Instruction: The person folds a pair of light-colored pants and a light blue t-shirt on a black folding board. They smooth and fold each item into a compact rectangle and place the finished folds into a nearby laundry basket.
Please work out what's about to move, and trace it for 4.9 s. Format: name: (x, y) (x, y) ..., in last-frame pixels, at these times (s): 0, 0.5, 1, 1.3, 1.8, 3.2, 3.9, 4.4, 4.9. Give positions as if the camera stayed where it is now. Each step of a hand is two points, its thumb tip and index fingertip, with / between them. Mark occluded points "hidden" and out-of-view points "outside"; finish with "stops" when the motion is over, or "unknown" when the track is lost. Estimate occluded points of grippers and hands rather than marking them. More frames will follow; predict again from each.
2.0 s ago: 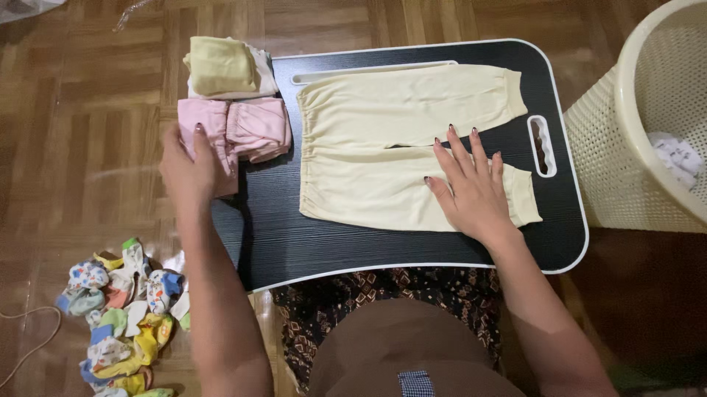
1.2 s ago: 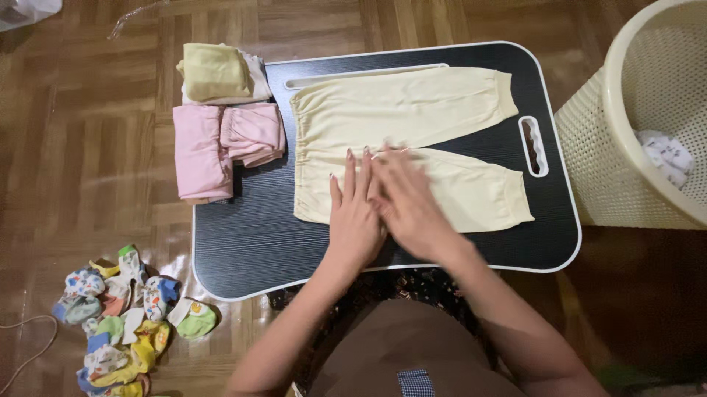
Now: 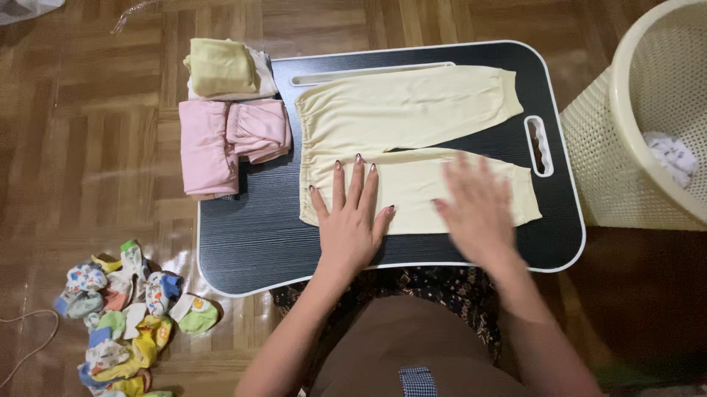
left hand: (390, 207)/(371, 168) (351, 136)/(341, 110) (357, 127)/(337, 95) (357, 127)/(336, 94) (362, 143)/(348, 101) (359, 129)/(340, 91) stops
right hand: (436, 197)/(449, 159) (385, 144)/(391, 103) (369, 120)/(369, 87) (448, 93)/(466, 63) (330, 128)/(324, 96) (359, 121)/(359, 86) (419, 95)/(421, 65) (369, 116)/(366, 85) (458, 81)/(483, 52)

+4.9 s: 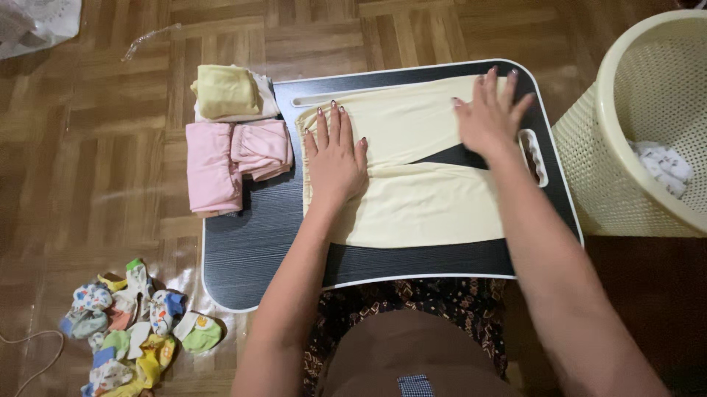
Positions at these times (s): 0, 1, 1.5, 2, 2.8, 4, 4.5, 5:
pale yellow baby pants: (405, 163) (405, 163) (405, 163) (404, 160) (403, 149) stops
left hand: (363, 142)/(341, 110) (362, 142)/(341, 112) (376, 223)/(360, 205) (337, 240)/(347, 224) (326, 187)/(320, 186) (306, 180)/(297, 176) (323, 185)/(312, 169) (396, 225)/(389, 182)
right hand: (456, 99)/(480, 71) (474, 103)/(486, 77) (492, 225)/(487, 195) (512, 220)/(506, 211) (526, 177)/(525, 179) (525, 176)/(524, 171) (507, 174)/(512, 151) (385, 217)/(398, 167)

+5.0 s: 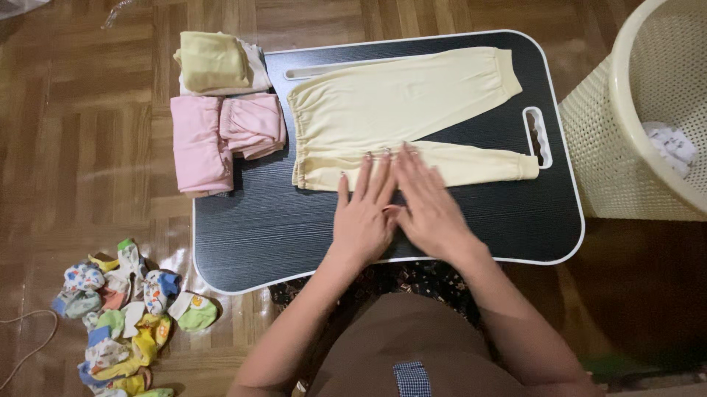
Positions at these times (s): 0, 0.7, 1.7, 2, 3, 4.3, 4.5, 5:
left hand: (395, 212)/(389, 168) (396, 206)/(386, 161) (351, 189)/(328, 162) (319, 112)/(309, 99) (300, 132)/(304, 124) (375, 150)/(338, 120) (377, 150)/(336, 119) (380, 142)/(356, 103)
right hand: (384, 203)/(398, 152) (421, 200)/(437, 152) (467, 171)/(478, 145) (481, 84)/(478, 68) (511, 95)/(507, 94) (382, 145)/(400, 101) (432, 130)/(462, 91) (376, 134)/(394, 88)

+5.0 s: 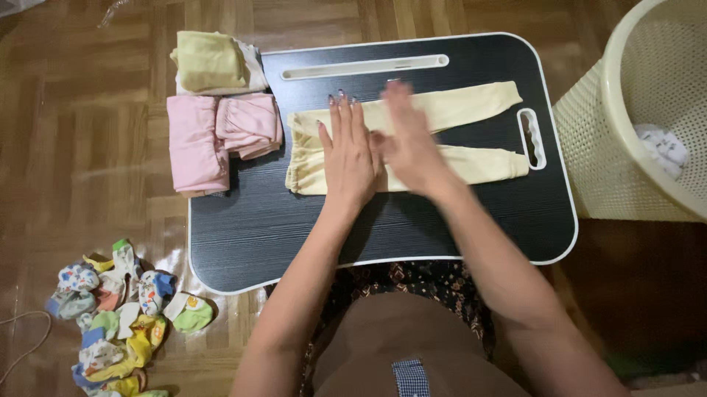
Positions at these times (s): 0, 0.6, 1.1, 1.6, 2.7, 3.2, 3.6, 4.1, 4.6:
left hand: (377, 141)/(353, 102) (379, 139)/(354, 107) (403, 136)/(365, 101) (453, 135)/(425, 95) (370, 140)/(316, 108) (371, 115)/(336, 69) (369, 118)/(338, 70) (413, 166)/(417, 128) (489, 266)/(488, 217)
right hand: (373, 132)/(391, 87) (413, 126)/(446, 87) (442, 116)/(479, 82) (447, 117)/(477, 84) (448, 117)/(480, 84) (463, 149)/(501, 118) (460, 165)/(500, 134) (504, 166)/(512, 143) (520, 178)/(518, 165)

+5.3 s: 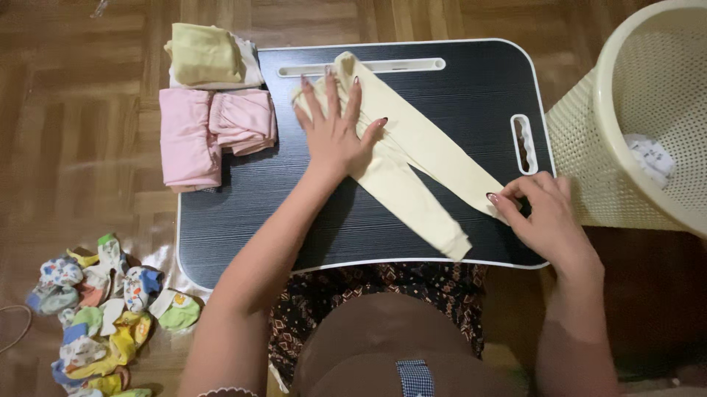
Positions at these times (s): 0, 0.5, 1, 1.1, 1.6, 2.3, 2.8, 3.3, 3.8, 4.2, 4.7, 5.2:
pale yellow baby pants: (395, 152) (394, 145) (391, 145) (395, 148) (391, 151) (386, 132) (383, 136) (381, 121) (382, 118) (379, 130) (375, 136) (375, 135)
left hand: (382, 121)/(357, 80) (391, 100)/(381, 55) (317, 59)/(295, 40) (320, 63)/(296, 42) (329, 56)/(319, 37) (385, 200)/(384, 186) (374, 238)/(382, 226) (356, 149)/(361, 154) (357, 151)/(347, 137) (353, 167)/(344, 152) (345, 180)/(339, 169) (346, 186)/(332, 157)
right hand: (495, 202)/(507, 202) (467, 226)/(473, 222) (441, 162)/(450, 142) (423, 126)/(433, 100) (388, 62)/(393, 43) (453, 163)/(437, 155) (458, 226)/(447, 215) (437, 156)/(429, 148) (420, 141)/(420, 128) (413, 168)/(415, 145) (408, 182)/(412, 162) (410, 185)/(413, 166)

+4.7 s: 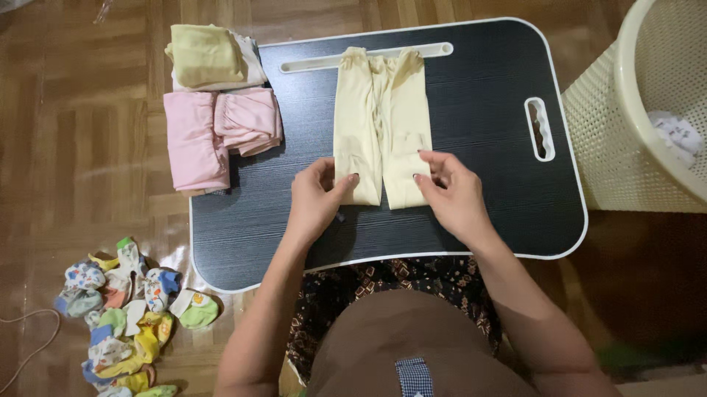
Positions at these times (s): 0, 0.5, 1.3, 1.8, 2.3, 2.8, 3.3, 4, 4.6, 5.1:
pale yellow baby pants: (381, 130) (381, 129) (380, 130) (382, 135) (385, 119) (385, 117) (381, 117) (382, 110) (382, 114) (383, 124)
left hand: (353, 177)/(346, 167) (354, 184)/(338, 155) (352, 207)/(358, 175) (349, 209)/(354, 189) (352, 132)/(359, 132) (352, 120)/(348, 120) (367, 146)/(354, 135) (352, 99)/(343, 94) (348, 110)/(337, 97) (350, 138)/(338, 111)
right hand: (418, 176)/(421, 155) (420, 180)/(422, 160) (421, 206)/(403, 182) (427, 199)/(416, 187) (417, 125)/(412, 131) (411, 140)/(410, 113) (408, 125)/(408, 106) (414, 88)/(417, 74) (410, 107)/(419, 84) (408, 144)/(423, 108)

